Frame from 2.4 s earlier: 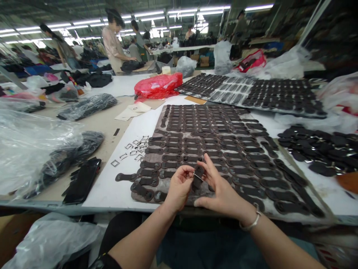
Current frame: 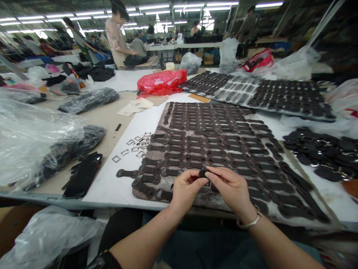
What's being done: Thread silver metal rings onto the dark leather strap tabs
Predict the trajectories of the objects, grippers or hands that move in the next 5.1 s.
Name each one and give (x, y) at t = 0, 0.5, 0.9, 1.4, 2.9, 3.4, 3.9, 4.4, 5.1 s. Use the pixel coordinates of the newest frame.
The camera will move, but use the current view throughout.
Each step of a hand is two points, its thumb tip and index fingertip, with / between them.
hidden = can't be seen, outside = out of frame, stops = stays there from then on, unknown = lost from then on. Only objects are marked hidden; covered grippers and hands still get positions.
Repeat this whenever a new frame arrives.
dark leather strap tab with silver ring: (204, 174) (204, 173) (204, 175) (208, 176) (211, 175) (204, 179) (205, 180) (214, 181) (215, 186)
left hand: (207, 180)/(204, 173) (202, 176)/(202, 168) (203, 177)/(203, 169) (211, 183)/(212, 182) (207, 180)/(208, 176) (204, 181)/(201, 185) (207, 184)/(205, 191) (210, 189)/(209, 190) (213, 194)/(207, 201)
right hand: (209, 174)/(207, 169) (209, 175)/(207, 168) (207, 175)/(205, 169) (211, 174)/(209, 170) (211, 174)/(213, 183) (206, 178)/(204, 174) (209, 179)/(206, 180) (211, 180)/(209, 183) (208, 189)/(216, 196)

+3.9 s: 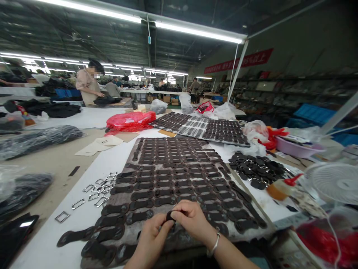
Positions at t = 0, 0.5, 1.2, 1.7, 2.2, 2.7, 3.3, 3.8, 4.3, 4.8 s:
dark leather strap tab with silver ring: (170, 216) (178, 215) (180, 220) (181, 219) hidden hidden hidden hidden hidden hidden
dark leather strap tab: (139, 217) (139, 217) (139, 217) (139, 217) (139, 217) (139, 217) (139, 217) (139, 217) (135, 231) (147, 232)
silver rectangular metal ring: (62, 217) (62, 217) (62, 217) (62, 217) (62, 217) (74, 208) (63, 211) (103, 206) (93, 220) (122, 226)
left hand: (172, 220)/(172, 229) (176, 225)/(176, 226) (179, 230)/(175, 241) (181, 231)/(178, 240) (148, 201)/(149, 192) (69, 212)/(68, 211) (72, 208)/(68, 207) (105, 201)/(104, 199) (96, 202)/(96, 207) (130, 210)/(137, 203)
right hand: (172, 214)/(170, 216) (174, 214)/(173, 219) (174, 226)/(181, 232) (178, 222)/(179, 228) (249, 170)/(238, 174) unknown

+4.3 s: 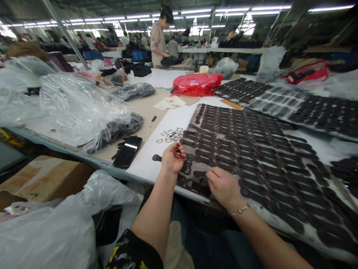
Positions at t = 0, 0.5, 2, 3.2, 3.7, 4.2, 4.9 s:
dark leather strap tab: (201, 175) (225, 180) (234, 183) (237, 169) (235, 173) (231, 177) (231, 174)
silver rectangular metal ring: (178, 152) (202, 166) hidden (221, 168) (221, 164) (228, 173) (228, 170)
left hand: (179, 142)/(180, 145) (209, 157)/(213, 155) (237, 180)/(238, 178) (222, 174)/(226, 154) (221, 168)/(226, 154) (227, 166)/(231, 156) (227, 165)/(232, 162)
right hand: (210, 175)/(208, 178) (234, 180)/(229, 178) (233, 179)/(234, 186) (241, 176)/(236, 168) (238, 178)/(233, 172) (230, 180)/(223, 175) (233, 180)/(226, 174)

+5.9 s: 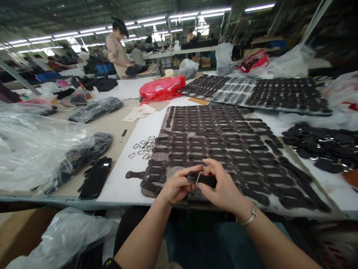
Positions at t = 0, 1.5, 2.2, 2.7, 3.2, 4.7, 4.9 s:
dark leather strap tab: (202, 179) (201, 175) (203, 172) stops
left hand: (196, 185)/(202, 167) (201, 176)/(194, 173) (204, 177)/(205, 172) (202, 175)/(204, 172) (202, 175)/(204, 175) (201, 176)/(197, 167) (199, 176)/(198, 169)
right hand: (203, 183)/(203, 161) (198, 187)/(209, 152) (210, 172)/(214, 150) (206, 172)/(203, 164) (206, 172)/(203, 165) (207, 172)/(206, 165) (206, 173)/(205, 168)

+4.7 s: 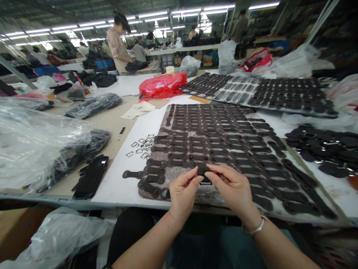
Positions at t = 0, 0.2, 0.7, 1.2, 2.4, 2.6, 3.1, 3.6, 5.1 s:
dark leather strap tab: (203, 172) (203, 173) (204, 175) (203, 173) (214, 184) (212, 182) (206, 179) (201, 180) (205, 177)
silver rectangular metal ring: (205, 183) (204, 184) (204, 186) hidden hidden hidden hidden (201, 190) hidden
left hand: (202, 178)/(198, 168) (200, 178)/(199, 171) (200, 178)/(198, 169) (206, 180)/(201, 165) (213, 189)/(213, 197) (210, 186)/(212, 193) (201, 183)/(207, 173) (196, 177)/(197, 177) (205, 182)/(204, 184)
right hand: (209, 174)/(207, 167) (208, 176)/(207, 170) (207, 176)/(206, 173) (208, 172)/(208, 172) (208, 182)/(207, 187) (208, 181)/(206, 182) (212, 183)/(206, 179) (205, 181)/(206, 187) (207, 179)/(207, 181)

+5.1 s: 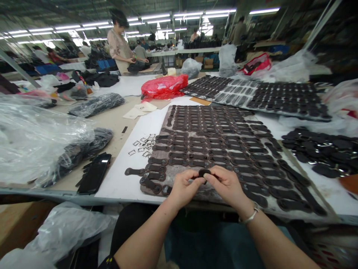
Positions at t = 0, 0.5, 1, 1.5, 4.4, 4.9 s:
dark leather strap tab: (204, 173) (198, 181) (201, 179) (217, 183) hidden hidden
left hand: (204, 178)/(202, 180) (207, 183)/(204, 190) (205, 182)/(200, 188) (212, 190)/(210, 190) unknown
right hand: (206, 175)/(206, 177) (204, 178)/(200, 180) (205, 179)/(203, 184) (215, 184)/(218, 188) unknown

